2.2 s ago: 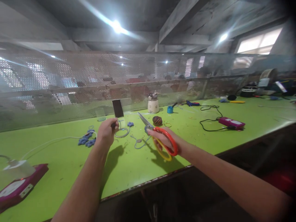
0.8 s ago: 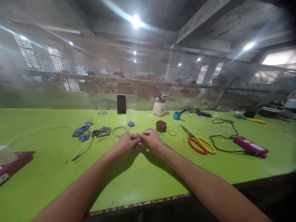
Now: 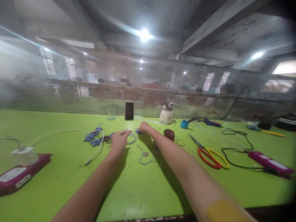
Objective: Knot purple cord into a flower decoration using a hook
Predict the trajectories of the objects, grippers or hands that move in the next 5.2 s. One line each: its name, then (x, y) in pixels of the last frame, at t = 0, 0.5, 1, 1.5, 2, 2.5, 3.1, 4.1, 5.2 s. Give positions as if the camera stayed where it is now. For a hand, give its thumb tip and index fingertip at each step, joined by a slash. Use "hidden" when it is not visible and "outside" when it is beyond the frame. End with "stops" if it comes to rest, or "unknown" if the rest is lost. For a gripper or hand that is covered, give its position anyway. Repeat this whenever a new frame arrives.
purple yarn flower with trailing cord: (138, 131) (146, 132) (152, 139) (151, 141) (148, 136) (143, 135) (143, 132) (148, 141) (150, 142)
left hand: (132, 133)/(133, 133) (134, 133)/(136, 133) (154, 142)/(152, 141) (150, 143)/(149, 139) (148, 138)/(145, 136) (144, 138)/(145, 136) (145, 136)/(145, 135) unknown
right hand: (137, 124)/(138, 124) (145, 133)/(147, 130) (153, 138)/(152, 136) (154, 137)/(154, 139) (158, 132)/(157, 135) (149, 144)/(148, 140) (145, 146)/(146, 148) (152, 152)/(151, 152) (149, 144)/(153, 146)

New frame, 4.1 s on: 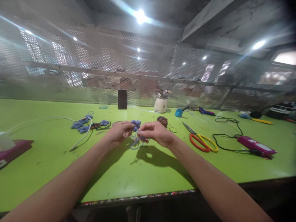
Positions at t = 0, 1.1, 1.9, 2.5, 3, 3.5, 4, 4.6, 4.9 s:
purple yarn flower with trailing cord: (136, 125) (140, 127) (140, 127) (136, 127) (135, 126) (142, 127) (143, 131) stops
green-handled crochet hook: (170, 144) (170, 144) (170, 144) (170, 144) (168, 142) (179, 125) (149, 129) (149, 130) (148, 132)
right hand: (139, 135)/(139, 136) (139, 129)/(144, 131) (140, 125)/(144, 132) (157, 115)/(157, 121) (170, 143)/(172, 144) (181, 129)/(183, 132) (158, 133)/(158, 134) (159, 136)/(157, 133) (159, 136)/(157, 134)

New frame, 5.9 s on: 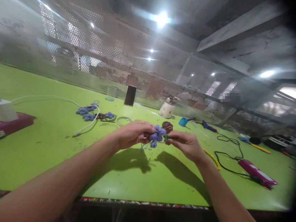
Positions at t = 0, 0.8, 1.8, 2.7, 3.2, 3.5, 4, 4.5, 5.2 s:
green-handled crochet hook: (166, 137) (166, 137) (167, 139) (172, 141) (170, 144) (170, 142) hidden hidden hidden
left hand: (158, 131)/(154, 135) (159, 130)/(155, 134) (160, 132)/(156, 135) (157, 136)/(159, 134) (152, 135)/(151, 137) (154, 132)/(152, 134) (159, 131)/(157, 131) (157, 131)/(156, 130) (159, 133)/(156, 132)
right hand: (169, 143)/(166, 139) (169, 144)/(166, 139) (168, 143)/(165, 138) (164, 141)/(159, 131) (162, 144)/(155, 137) (160, 143)/(155, 137) (163, 140)/(158, 138) (165, 142)/(161, 135) (161, 141)/(157, 136)

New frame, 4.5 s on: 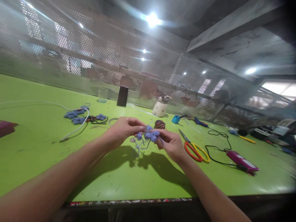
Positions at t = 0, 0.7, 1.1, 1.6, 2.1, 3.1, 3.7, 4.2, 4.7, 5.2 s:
purple yarn flower with trailing cord: (151, 134) (149, 134) (149, 138) (152, 148) (148, 157) (151, 154) (152, 152) (151, 154) (146, 163) (150, 158)
green-handled crochet hook: hidden hidden hidden (167, 146) (172, 153) (172, 154) (167, 154) (167, 155) stops
left hand: (146, 129)/(146, 129) (148, 132)/(146, 130) (149, 136)/(147, 136) (149, 146)/(148, 146) (150, 154)/(147, 149) (151, 151)/(150, 147) (152, 151)/(151, 146) (152, 153)/(150, 149) (149, 160)/(146, 156) (150, 154)/(149, 151)
right hand: (154, 140)/(151, 133) (151, 139)/(148, 135) (153, 142)/(150, 135) (159, 148)/(156, 138) (169, 154)/(164, 151) (169, 158)/(163, 151) (165, 159)/(161, 153) (164, 160)/(159, 155) (166, 164)/(161, 158) (167, 162)/(161, 157)

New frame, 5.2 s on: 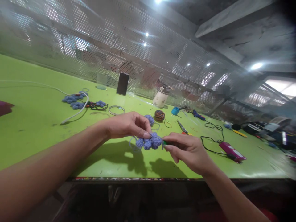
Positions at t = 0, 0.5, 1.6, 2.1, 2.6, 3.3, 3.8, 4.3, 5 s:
purple yarn flower with trailing cord: (149, 142) (151, 141) (150, 142) (149, 143) (148, 145) (146, 147) (145, 157) (147, 144) (145, 125)
left hand: (150, 139)/(149, 137) (150, 137)/(151, 136) (150, 140)/(151, 138) (150, 141)/(149, 139) (149, 143)/(148, 141) (149, 145)/(148, 143) (150, 157)/(147, 152) (150, 144)/(153, 142) (149, 124)/(149, 125)
right hand: (165, 147)/(160, 142) (164, 148)/(160, 144) (162, 146)/(157, 143) (159, 147)/(155, 142) (163, 147)/(160, 144) (163, 145)/(158, 144) (171, 148)/(167, 153) (169, 146)/(166, 151) (154, 119)/(157, 128)

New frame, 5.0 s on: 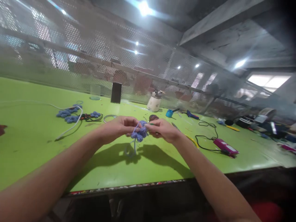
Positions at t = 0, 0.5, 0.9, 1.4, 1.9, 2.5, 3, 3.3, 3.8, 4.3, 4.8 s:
green-handled crochet hook: hidden (150, 127) (152, 127) (158, 127) (151, 130) (153, 126) (154, 127) (156, 127) (152, 132) (149, 133) (150, 134)
right hand: (146, 125)/(151, 133) (144, 132)/(147, 136) (145, 132)/(146, 133) (151, 122)/(148, 127) (145, 136)/(147, 139) (145, 130)/(144, 125) (144, 129)/(147, 131) (146, 126)/(150, 131) (143, 130)/(147, 137) (140, 133)/(144, 139) (141, 134)/(139, 137)

